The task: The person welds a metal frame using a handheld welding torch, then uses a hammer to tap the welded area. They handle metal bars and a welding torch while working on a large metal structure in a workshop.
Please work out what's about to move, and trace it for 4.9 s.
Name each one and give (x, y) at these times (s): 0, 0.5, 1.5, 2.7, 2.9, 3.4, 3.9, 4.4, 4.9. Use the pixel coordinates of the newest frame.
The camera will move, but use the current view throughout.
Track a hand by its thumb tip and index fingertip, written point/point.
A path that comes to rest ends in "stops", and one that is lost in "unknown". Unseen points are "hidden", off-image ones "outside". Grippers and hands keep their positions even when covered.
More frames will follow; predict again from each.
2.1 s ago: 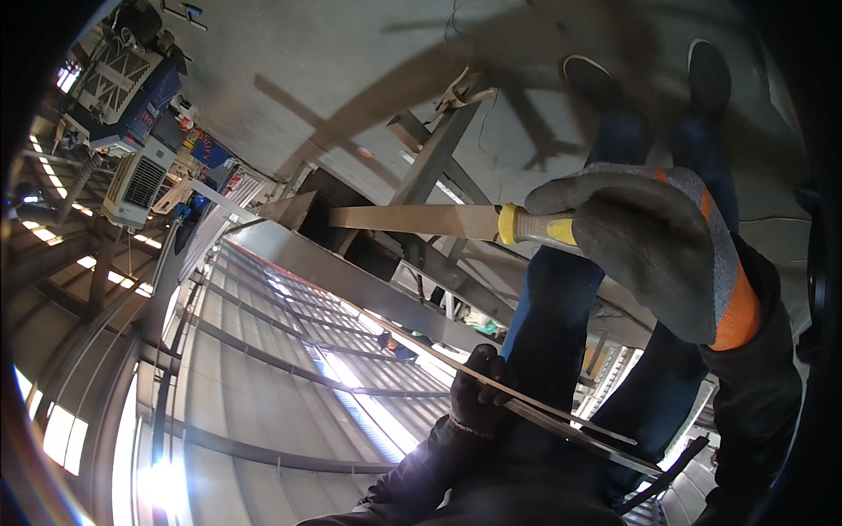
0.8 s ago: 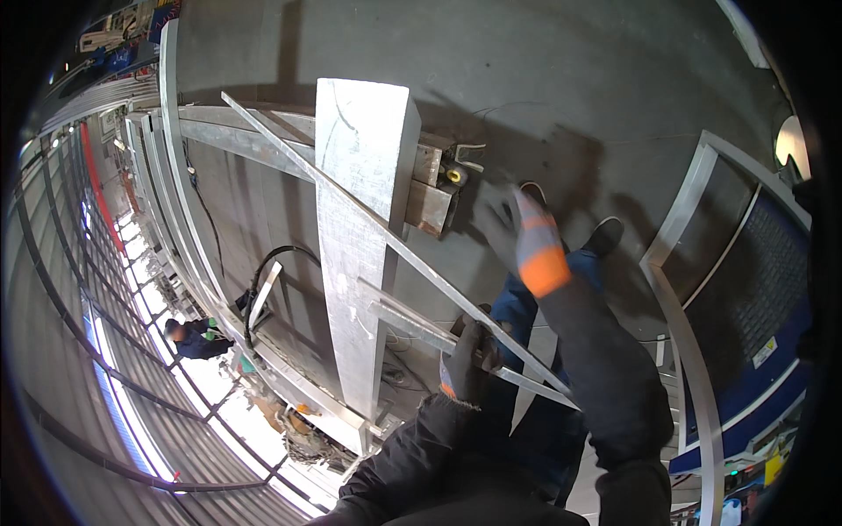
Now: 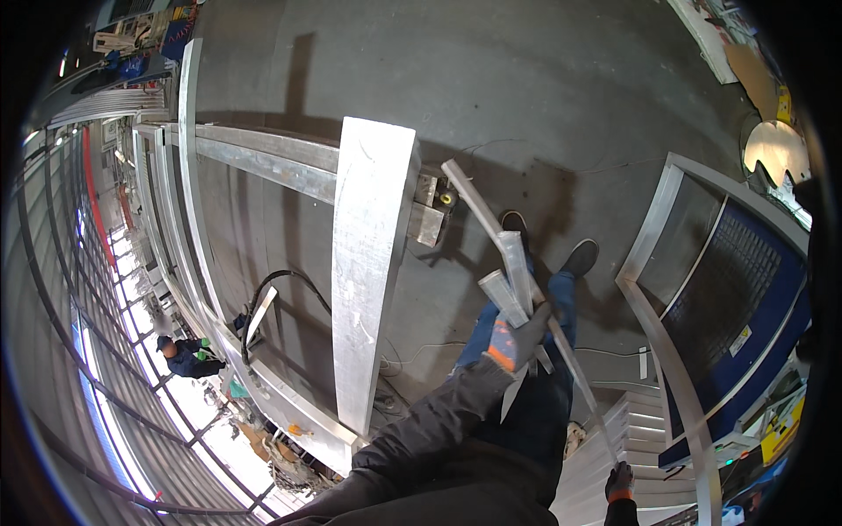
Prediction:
long thin metal strip: (547, 316) (561, 304) (560, 287) (487, 204) (482, 194) (472, 194) (455, 193) (455, 186) hidden
bunch of short metal strips: (518, 302) (537, 277) (474, 244) (448, 234) (448, 234) (450, 238) (443, 240) (454, 244) (450, 271)
left hand: (545, 300)/(546, 304) (555, 278)/(554, 288) (493, 230)/(494, 235) (469, 218)/(443, 198) (469, 219)/(445, 202) (466, 222)/(446, 201) (463, 236)/(453, 221) (473, 233)/(458, 212) (468, 251)/(451, 226)
right hand: (614, 471)/(618, 467) (661, 455)/(662, 450) (680, 400)/(685, 384) (511, 219)/(506, 204) (516, 214)/(513, 198) (562, 242)/(555, 222) (514, 222)/(507, 207) (485, 206)/(475, 184) (472, 195)/(460, 181)

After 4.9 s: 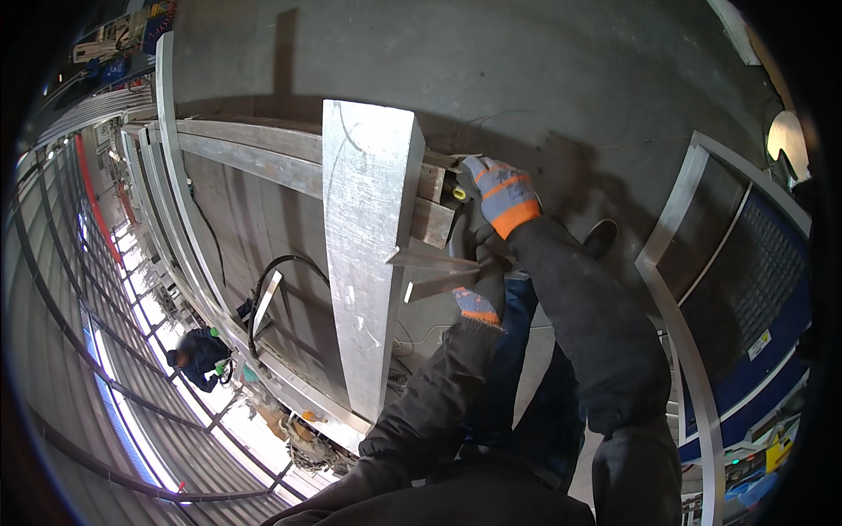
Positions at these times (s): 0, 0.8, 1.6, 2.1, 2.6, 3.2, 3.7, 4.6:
bunch of short metal strips: (463, 272) (470, 303) (545, 251) (541, 232) (537, 222) (538, 214) (540, 216) (503, 196)
left hand: (483, 249)/(463, 219) (495, 284)/(490, 258) (561, 253)/(578, 257) (538, 221)/(547, 227) (519, 203)/(532, 201) (525, 204)/(531, 197) (521, 207)/(529, 194) (495, 198)/(505, 185)
right hand: (486, 181)/(471, 164) (481, 178)/(463, 155) (610, 346)/(621, 321) (619, 311)/(616, 287) (642, 303)/(622, 260) (637, 263)/(639, 248) (644, 261)/(649, 255) (574, 230)/(576, 220)

